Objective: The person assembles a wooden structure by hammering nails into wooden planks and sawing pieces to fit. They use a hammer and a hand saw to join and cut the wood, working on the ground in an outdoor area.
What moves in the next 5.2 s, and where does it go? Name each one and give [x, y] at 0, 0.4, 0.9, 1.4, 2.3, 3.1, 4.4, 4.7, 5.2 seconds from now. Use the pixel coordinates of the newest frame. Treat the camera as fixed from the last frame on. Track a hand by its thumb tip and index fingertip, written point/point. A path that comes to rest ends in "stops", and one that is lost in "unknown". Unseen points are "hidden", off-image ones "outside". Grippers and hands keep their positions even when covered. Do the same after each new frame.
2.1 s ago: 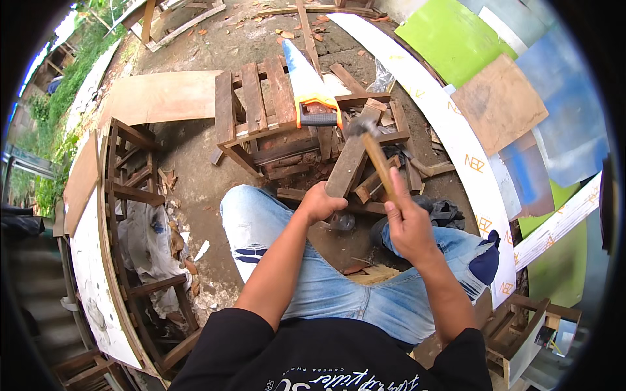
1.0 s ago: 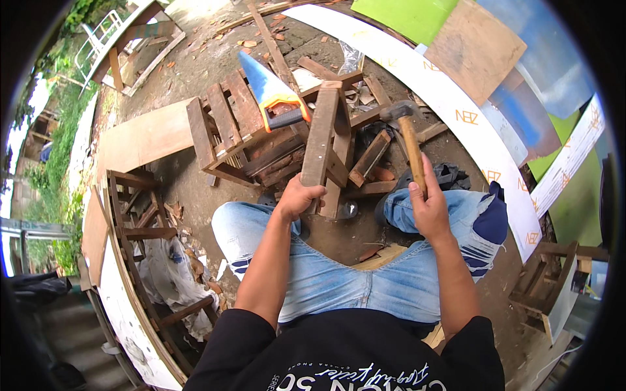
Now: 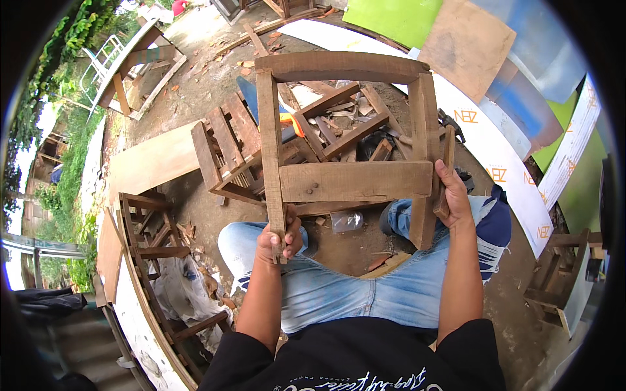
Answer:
claw hammer with wooden handle: [448, 156] [473, 156] [482, 148] [388, 135] [340, 142] [337, 144] [332, 143] [334, 143] [365, 145]
wooden frame with two legs and crossbars: [350, 156] [371, 165] [389, 171] [361, 176] [346, 180] [347, 182] [335, 183] stops
left hand: [274, 240]/[288, 218] [284, 232]/[310, 214] [339, 212]/[341, 208] [362, 218]/[342, 185] [354, 201]/[334, 170] [365, 193]/[346, 173] [366, 214]/[337, 193] stops
right hand: [440, 160]/[430, 157] [454, 180]/[452, 169] [449, 176]/[459, 171] [374, 169]/[383, 156] [350, 173]/[356, 164] [348, 173]/[355, 161] [346, 176]/[352, 164] [347, 177]/[354, 163] [384, 181]/[391, 172]

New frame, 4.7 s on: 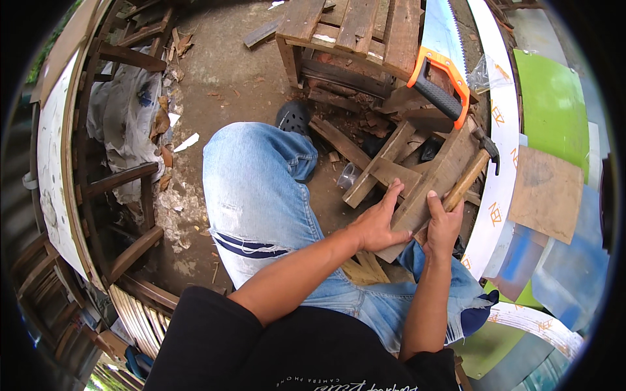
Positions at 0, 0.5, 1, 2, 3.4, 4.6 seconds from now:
claw hammer with wooden handle: [469, 175] [482, 211] [442, 225] [416, 202] [409, 198] [409, 198]
wooden frame with two legs and crossbars: [413, 178] [412, 180] [411, 179] [402, 166] [385, 157] [384, 156]
left hand: [410, 237]/[397, 182] [408, 235]/[395, 181] [396, 222]/[389, 172] [383, 209]/[377, 191] [352, 196]/[346, 175] [357, 205]/[345, 177]
right hand: [432, 193]/[444, 186] [451, 237]/[460, 236] [432, 253]/[440, 247] [408, 190]/[405, 191] [434, 249]/[432, 244] [432, 246]/[431, 242]

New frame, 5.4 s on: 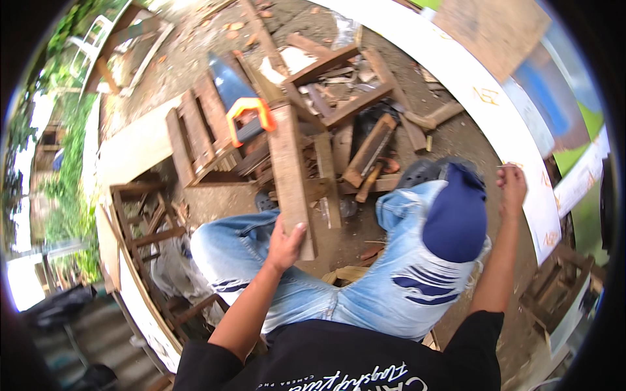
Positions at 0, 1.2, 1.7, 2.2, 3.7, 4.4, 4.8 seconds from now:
claw hammer with wooden handle: [372, 180] hidden hidden hidden [368, 183] [331, 112] [267, 198]
wooden frame with two legs and crossbars: [301, 182] [314, 179] [314, 180] [311, 179] stops
small metal nail: hidden [317, 167] [314, 169] [305, 171] [296, 181] [296, 175] [298, 171]
left hand: [301, 224]/[294, 210] [338, 210]/[317, 185] [336, 213]/[314, 187] [330, 213]/[309, 188] [300, 182]/[298, 183] [300, 178]/[299, 178] [301, 175]/[300, 176]
right hand: [506, 162]/[504, 161] [319, 163]/[324, 161] [315, 166]/[321, 165] [305, 167]/[310, 165] [375, 184]/[380, 186] [359, 149]/[360, 132] [359, 208]/[329, 181]

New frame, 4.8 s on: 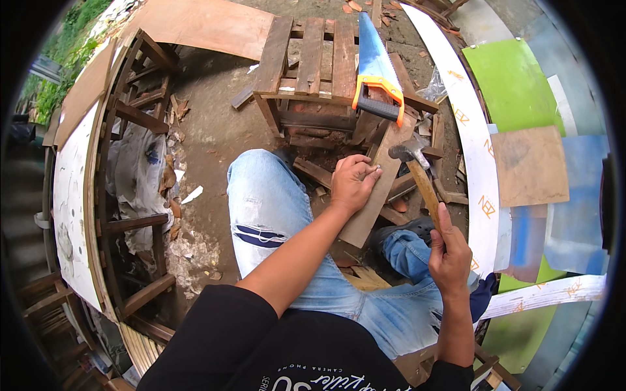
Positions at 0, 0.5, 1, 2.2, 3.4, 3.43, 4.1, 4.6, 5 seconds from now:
claw hammer with wooden handle: [424, 188] [413, 189] [407, 193] [424, 194] [422, 201] [403, 195] [428, 184] [460, 190] [411, 195]
left hand: [379, 173]/[373, 172] [379, 174]/[372, 172] [378, 175]/[371, 176] [385, 201]/[367, 210] [373, 200]/[352, 205] [373, 200]/[352, 205] [373, 200]/[352, 207] [375, 200]/[356, 207] [376, 198]/[357, 203]
right hand: [434, 232]/[441, 204] [427, 234]/[431, 206] [420, 238]/[420, 209] [433, 234]/[435, 203] [420, 243]/[434, 215] [417, 243]/[428, 213] [422, 238]/[439, 209] [442, 239]/[471, 217] [411, 241]/[423, 216]

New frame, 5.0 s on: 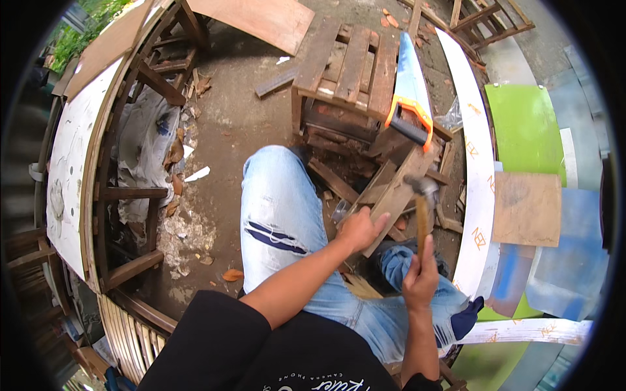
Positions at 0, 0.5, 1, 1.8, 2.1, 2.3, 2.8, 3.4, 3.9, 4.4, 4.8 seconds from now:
claw hammer with wooden handle: [424, 217] [426, 215] [420, 217] [560, 263] [471, 199] [500, 253] [416, 222] [452, 226] [446, 245] [411, 230] [398, 223]
wooden frame with two legs and crossbars: [391, 195] [392, 197] [393, 196] [393, 195] [393, 196] [393, 196] [395, 197] [399, 198] [400, 206] [385, 188] [379, 187]
left hand: [388, 212]/[367, 214] [387, 215]/[365, 218] [387, 216]/[365, 218] [389, 217]/[367, 219] [390, 216]/[368, 218] [390, 216]/[368, 219] [392, 218]/[370, 220] [403, 231]/[391, 225] [401, 238]/[388, 231] [369, 215]/[359, 204] [359, 203]/[348, 201]
right hand: [415, 259]/[431, 238] [424, 258]/[433, 233] [414, 254]/[430, 229] [512, 267]/[537, 268] [454, 245]/[475, 223] [458, 257]/[499, 251] [423, 253]/[436, 230] [437, 257]/[453, 241] [444, 244]/[442, 248] [404, 228]/[400, 227] [466, 230]/[463, 237]

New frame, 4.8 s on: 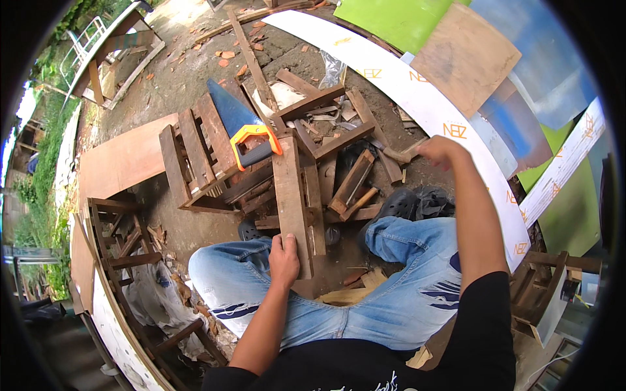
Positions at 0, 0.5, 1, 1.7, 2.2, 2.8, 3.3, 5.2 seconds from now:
wooden frame with two legs and crossbars: [297, 205] [296, 205] [295, 205] [295, 208] [292, 207] [292, 208] [294, 208] [317, 199]
left hand: [289, 235]/[288, 237] [284, 241]/[283, 244] [283, 244]/[282, 246] [282, 247]/[282, 247] [281, 249]/[282, 252] [281, 250]/[282, 253] [282, 250]/[283, 252] [321, 226]/[310, 217]
right hand: [417, 149]/[425, 154] [434, 209]/[436, 212] [431, 201]/[437, 206] [414, 206]/[414, 208] [411, 203]/[412, 204] [411, 202]/[412, 203] [410, 204]/[411, 205] [341, 180]/[343, 177]

